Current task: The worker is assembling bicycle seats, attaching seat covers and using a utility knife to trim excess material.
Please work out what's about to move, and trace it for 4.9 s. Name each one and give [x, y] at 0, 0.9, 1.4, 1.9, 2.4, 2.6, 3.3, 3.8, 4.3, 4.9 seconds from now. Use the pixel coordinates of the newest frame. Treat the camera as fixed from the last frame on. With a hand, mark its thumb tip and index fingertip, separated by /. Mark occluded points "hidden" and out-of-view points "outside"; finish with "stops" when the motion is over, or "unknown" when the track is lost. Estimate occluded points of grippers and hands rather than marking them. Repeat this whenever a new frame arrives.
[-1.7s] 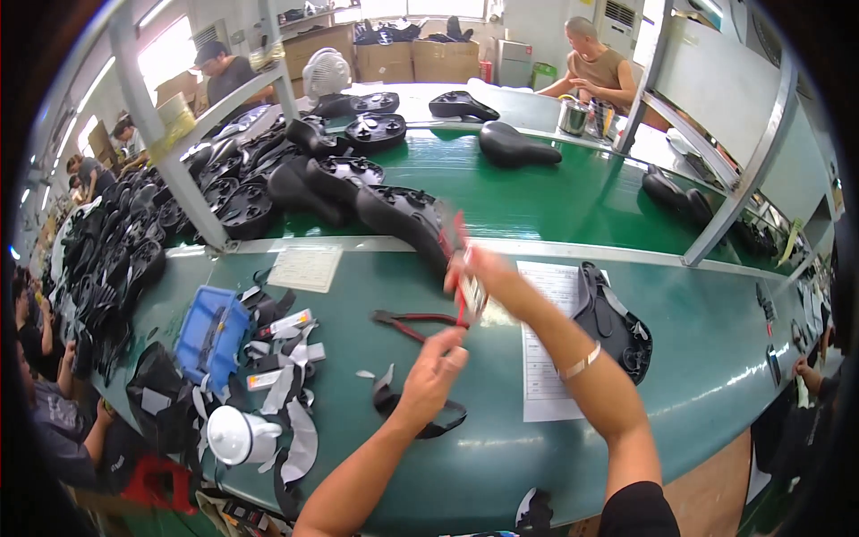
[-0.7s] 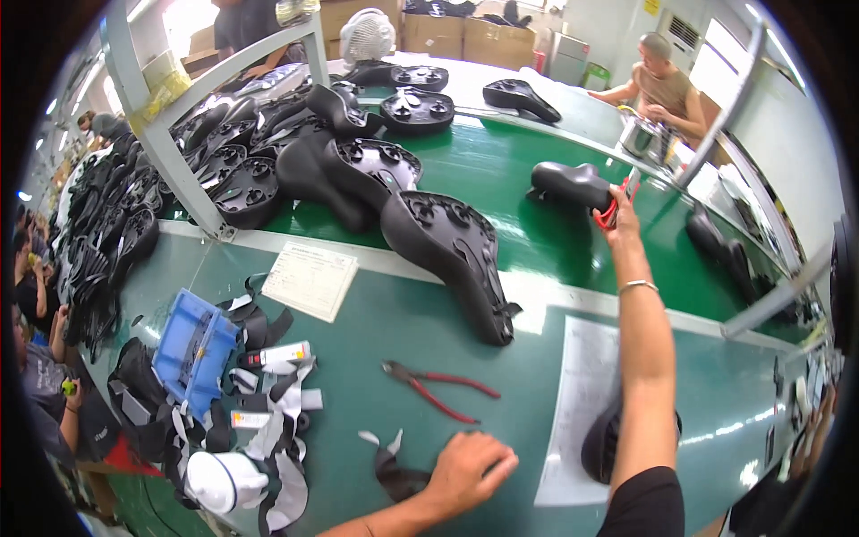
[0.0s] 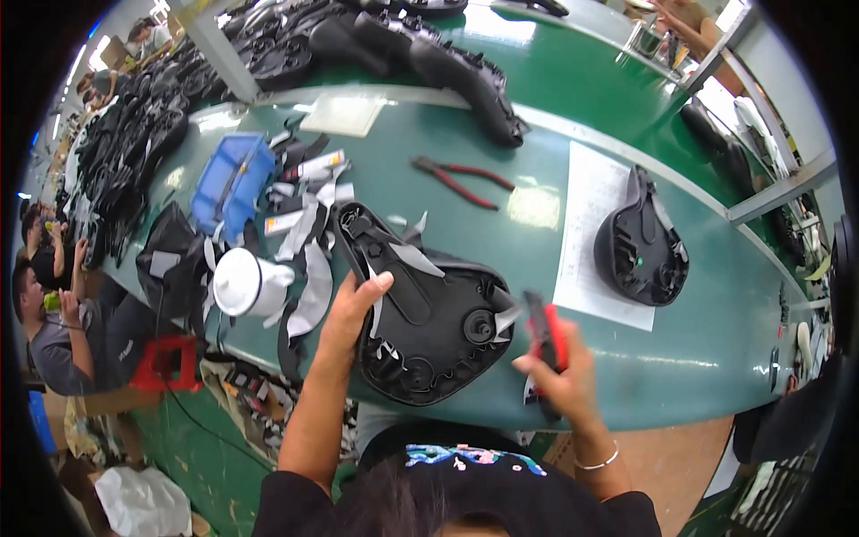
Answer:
red utility knife: [546, 336] [536, 354] [536, 362] [519, 369] [520, 302] [521, 289] [551, 359] [554, 406] [562, 375] [526, 354]
black bicycle seat: [423, 311] [425, 338] [418, 341] [408, 339] [410, 298] [426, 287] [405, 357] [469, 391] [460, 384] [444, 347]
black and white strip of cover material: [505, 315] [482, 329] [482, 337] [459, 320] [439, 208] [465, 215] [332, 292] [502, 282] [429, 321] [406, 307]
left hand: [388, 271]/[398, 251] [489, 330]/[469, 336] [468, 332]/[443, 345] [431, 276]/[442, 292] [441, 208]/[436, 206] [465, 213]/[461, 206] [256, 211]/[288, 285] [533, 219]/[514, 253] [389, 247]/[374, 228] [484, 342]/[475, 335]
right hand: [518, 368]/[533, 324] [535, 378]/[547, 334] [530, 394]/[533, 347] [523, 399]/[530, 355] [526, 336]/[532, 291] [527, 330]/[529, 288] [568, 393]/[551, 353] [557, 432]/[569, 393] [527, 398]/[569, 361] [541, 373]/[544, 331]

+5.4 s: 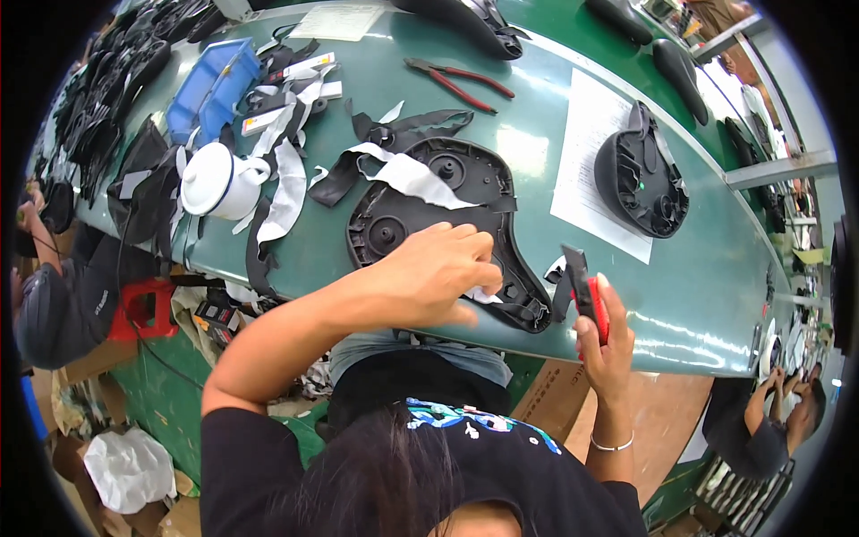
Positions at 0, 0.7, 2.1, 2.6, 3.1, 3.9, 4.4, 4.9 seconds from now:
red utility knife: [587, 298] [568, 319] [621, 45] [654, 54] [634, 224] [527, 255] [513, 319] [593, 203]
black bicycle seat: [617, 19] [617, 19] [549, 12] [517, 56] [446, 158] [431, 228] [423, 258] [401, 268]
black bicycle seat: [680, 78] [680, 78] [680, 78] [631, 29] [599, 88] stops
black and white strip of cover material: [403, 175] [415, 177] [538, 270] stops
black and white strip of cover material: hidden hidden hidden [544, 35] [544, 35] [544, 35] [544, 35] [505, 249]
left hand: [474, 301]/[492, 269] [422, 129]/[426, 126] [469, 87]/[436, 58] [481, 97]/[430, 61] [365, 202]/[342, 166] [439, 175]/[422, 172] [404, 209]/[385, 195] [339, 248]/[306, 228]
right hand: [572, 322]/[594, 280] [575, 335]/[570, 299] [618, 44]/[609, 30] [642, 67]/[658, 68] [611, 225]/[620, 205] [541, 287]/[538, 246] [505, 351]/[520, 307] [553, 228]/[579, 186]

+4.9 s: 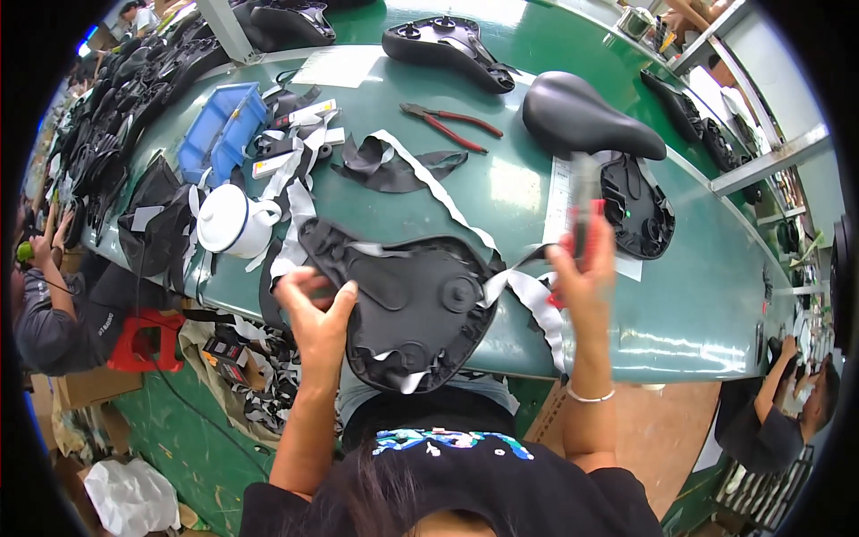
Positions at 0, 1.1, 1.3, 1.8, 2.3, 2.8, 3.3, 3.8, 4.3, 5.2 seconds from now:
red utility knife: [581, 228] [496, 296] [502, 265] [514, 250] [522, 287] [536, 358] [653, 102] [617, 85] [564, 92] [502, 290]
black bicycle seat: [407, 302] [416, 287] [421, 261] [434, 319] [441, 333] [437, 323] outside outside outside hidden
black bicycle seat: [447, 51] [447, 51] [447, 51] [447, 51] [447, 51] [447, 51] [447, 51] [410, 22] [375, 17] [375, 17]
black bicycle seat with green sticker: [674, 105] [674, 105] [674, 105] [674, 105] [674, 105] [674, 105] [674, 105] [592, 44] outside [411, 235]
black and white strip of cover material: [503, 279] [392, 200] [430, 175] [370, 248] [454, 261] [344, 146] [434, 229] [434, 229] [434, 229] hidden
left hand: [349, 284]/[316, 267] [418, 205]/[412, 214] [437, 198]/[417, 207] [306, 230]/[359, 268] [466, 272]/[450, 260] [346, 173]/[345, 166] [486, 217]/[481, 213] [474, 65]/[465, 50] [481, 40]/[474, 49] [402, 192]/[397, 199]
right hand: [546, 256]/[567, 214] [508, 335]/[510, 292] [514, 296]/[508, 258] [527, 272]/[494, 249] [545, 314]/[524, 277] [528, 373]/[552, 333] [636, 94]/[644, 94] [610, 65]/[615, 75] [550, 73]/[547, 73] [510, 331]/[512, 285]

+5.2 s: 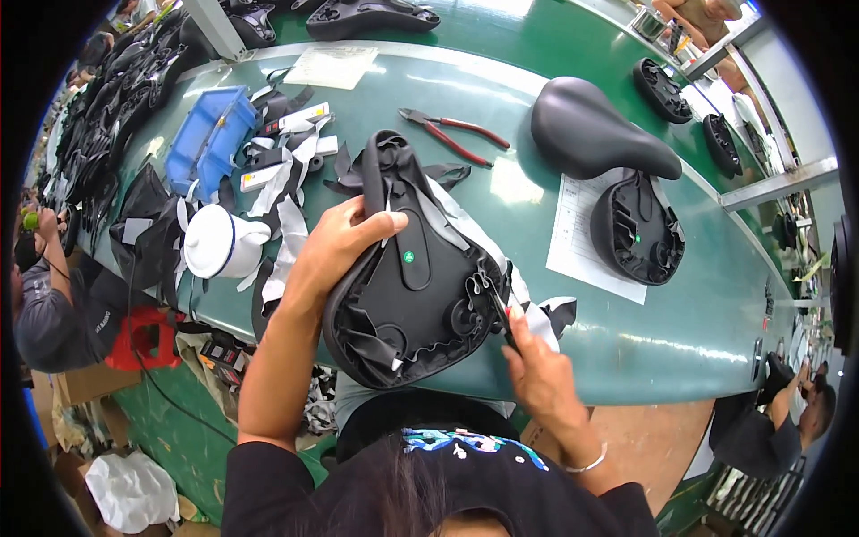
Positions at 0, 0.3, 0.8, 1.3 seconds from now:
red utility knife: [503, 315] [549, 327] [512, 250] [515, 322]
black bicycle seat with green sticker: [409, 275] [402, 297] [410, 328] [412, 311]
black and white strip of cover material: [443, 226] [443, 226] [480, 269] [408, 198]
left hand: [401, 218]/[397, 220] [367, 249]/[372, 246] [472, 276]/[462, 244] [446, 220]/[449, 238]
right hand: [510, 356]/[514, 312] [521, 344]/[550, 300] [499, 283]/[519, 228] [521, 352]/[519, 310]

